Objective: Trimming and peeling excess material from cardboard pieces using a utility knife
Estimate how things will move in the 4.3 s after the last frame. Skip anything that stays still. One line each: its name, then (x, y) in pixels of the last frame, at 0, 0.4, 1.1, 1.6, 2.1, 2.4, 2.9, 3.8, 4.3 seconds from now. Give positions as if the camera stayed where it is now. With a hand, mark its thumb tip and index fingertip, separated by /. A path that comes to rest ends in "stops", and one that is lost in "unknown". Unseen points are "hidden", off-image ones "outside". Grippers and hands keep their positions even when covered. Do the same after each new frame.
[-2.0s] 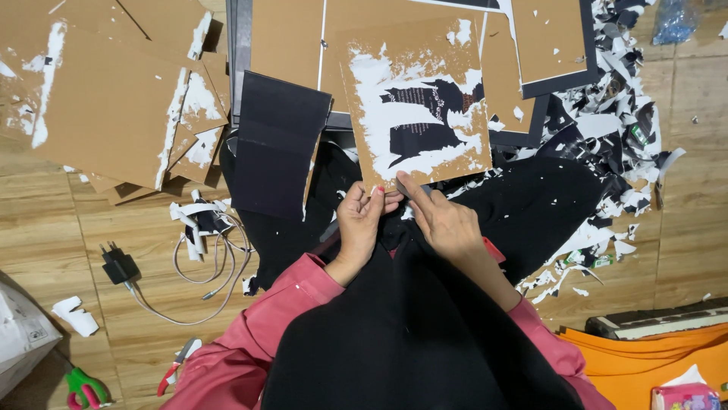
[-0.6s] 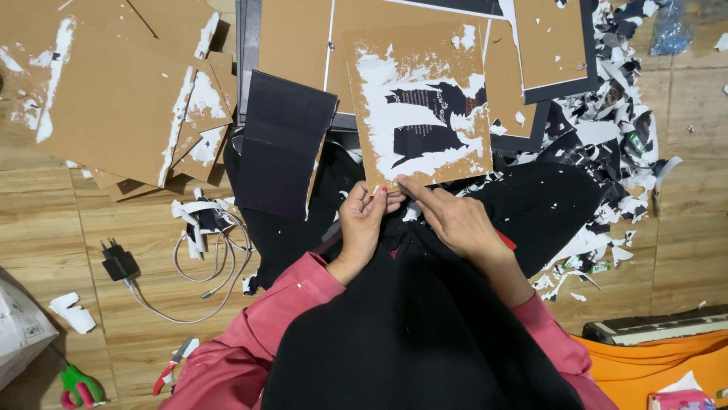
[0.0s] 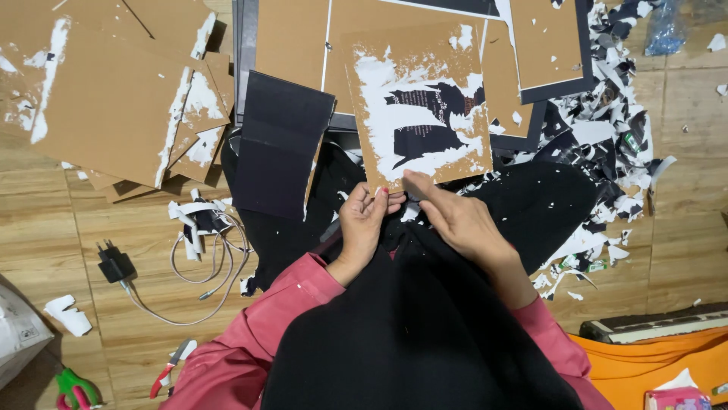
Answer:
right hand: (424, 202)/(406, 170) (417, 204)/(398, 175) (420, 208)/(408, 177) (422, 199)/(405, 173) (432, 204)/(422, 167) (420, 208)/(409, 177) (422, 207)/(406, 180) stops

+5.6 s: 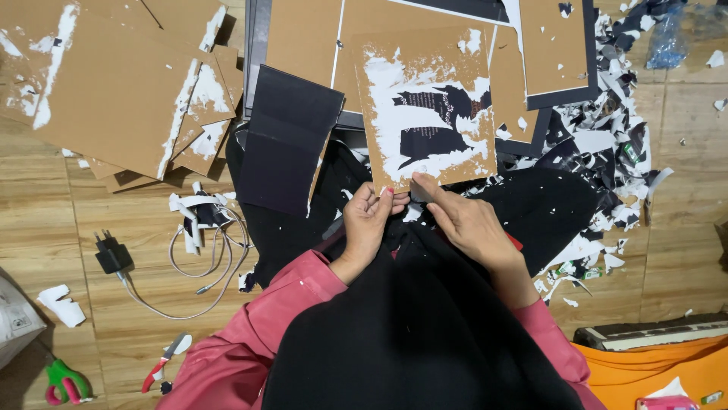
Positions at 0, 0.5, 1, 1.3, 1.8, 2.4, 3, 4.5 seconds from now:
red utility knife: (457, 215) (454, 214) (472, 208) (457, 213) (452, 216) (451, 215) stops
right hand: (427, 204)/(411, 173) (427, 204)/(408, 179) (439, 197)/(426, 166) (427, 203)/(410, 178) (423, 212)/(404, 183) stops

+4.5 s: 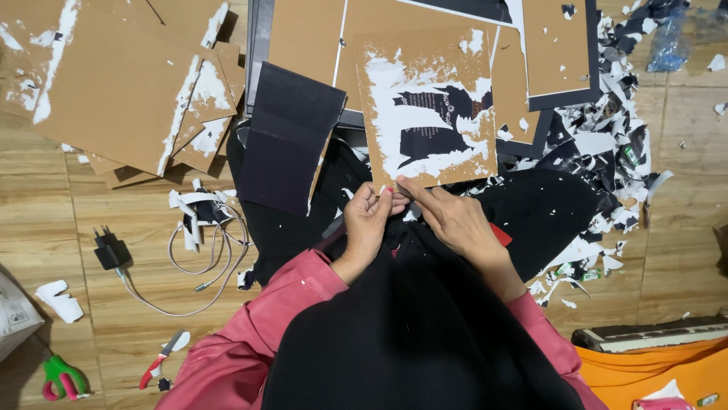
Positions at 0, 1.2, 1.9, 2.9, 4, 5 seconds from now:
red utility knife: (448, 211) (446, 215) (443, 218) (495, 198) (508, 193) (506, 194)
left hand: (389, 189)/(394, 188) (390, 190)/(394, 189) (391, 191)/(395, 188) (385, 190)/(368, 169) (400, 67)/(399, 69) (385, 81)/(392, 71)
right hand: (420, 206)/(401, 180) (421, 201)/(402, 171) (420, 210)/(406, 179) (475, 185)/(491, 154) (492, 177)/(497, 178) (492, 177)/(496, 184)

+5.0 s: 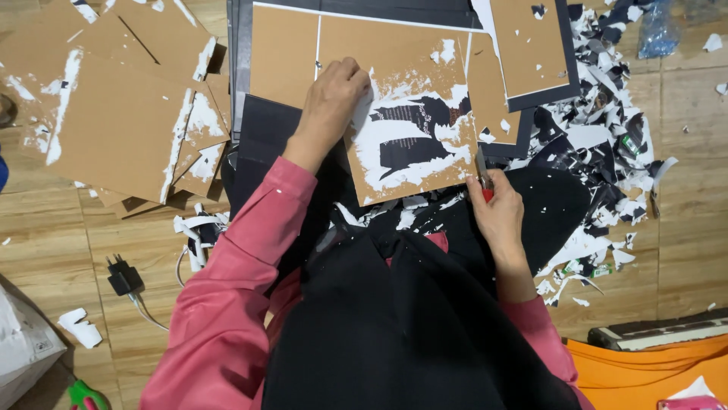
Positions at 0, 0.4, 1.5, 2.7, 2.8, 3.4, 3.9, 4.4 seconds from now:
cardboard panel with torn black and white paper: (406, 120) (404, 120) (406, 123) (399, 125) (398, 125) (396, 129) (405, 124) (441, 126)
red utility knife: (488, 195) (487, 195) (478, 215) (480, 213) (481, 215) (491, 217) (505, 221) (464, 262)
left hand: (358, 95)/(362, 86) (344, 70)/(346, 73) (469, 99)/(462, 51) (397, 204)/(400, 204) (393, 193)/(392, 192) (394, 203)/(395, 206) (390, 208)/(392, 211) (393, 215)/(399, 218)
right hand: (472, 179)/(478, 185) (472, 179)/(477, 188) (490, 167)/(476, 176) (470, 180)/(469, 181) (467, 181)/(467, 183) (469, 193)/(469, 195) (479, 205)/(479, 208) (475, 204)/(472, 211)

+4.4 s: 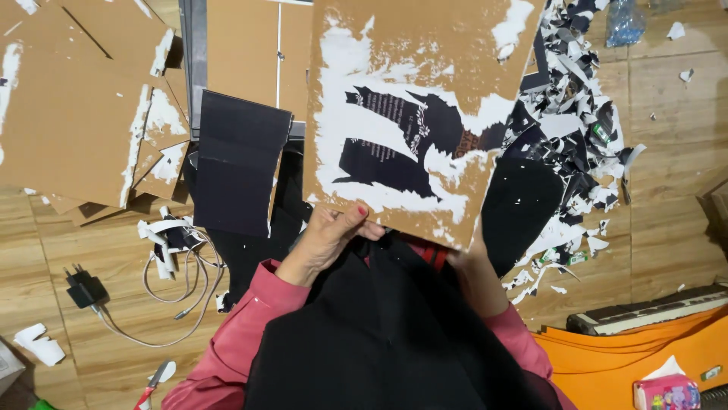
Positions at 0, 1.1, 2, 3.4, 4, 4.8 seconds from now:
cardboard panel with torn black and white paper: (409, 114) (396, 108) (379, 92) (386, 97) (381, 130) (386, 119)
red utility knife: (439, 254) (475, 203) (472, 210) (488, 200) (453, 228) (455, 203)
left hand: (364, 209)/(371, 213) (374, 218)/(371, 219) (356, 195)/(360, 198) (362, 202)/(364, 206) (345, 190)/(344, 193) (361, 172)/(360, 164)
right hand: (448, 195)/(446, 201) (454, 184)/(459, 196) (465, 191)/(455, 189) (474, 172)/(480, 157) (442, 204)/(437, 210) (435, 195)/(441, 191)

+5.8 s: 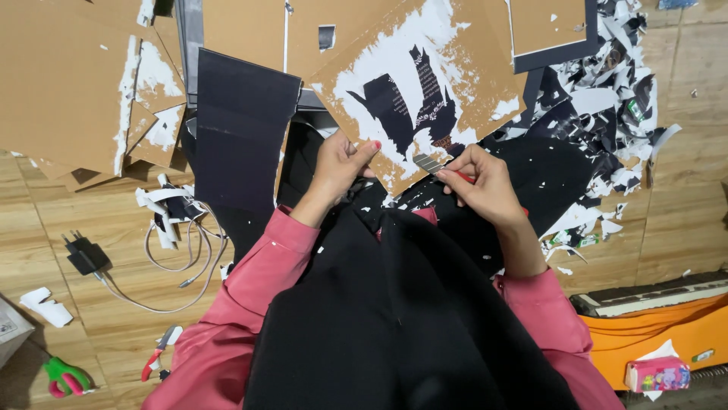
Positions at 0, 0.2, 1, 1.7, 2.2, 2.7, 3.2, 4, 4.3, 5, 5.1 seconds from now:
cardboard panel with torn black and white paper: (415, 87) (413, 88) (402, 73) (401, 69) (388, 76) (388, 81) (393, 83) (381, 87) stops
red utility knife: (470, 182) (471, 183) (444, 167) (450, 168) (487, 170) (452, 192) (467, 178) (446, 186) stops
left hand: (378, 142)/(374, 134) (374, 143)/(369, 136) (376, 140)/(372, 136) (371, 139)/(367, 134) (360, 128)/(354, 120) (364, 133)/(360, 117) (367, 140)/(366, 124) (361, 146)/(356, 129) stops
right hand: (440, 175)/(447, 169) (441, 177)/(450, 170) (417, 156)/(426, 148) (418, 166)/(430, 143) (479, 158)/(477, 125) (433, 180)/(433, 137) (456, 162)/(447, 133) (431, 173)/(428, 136) (431, 169)/(420, 134) (433, 171)/(430, 132) (434, 169)/(423, 136)

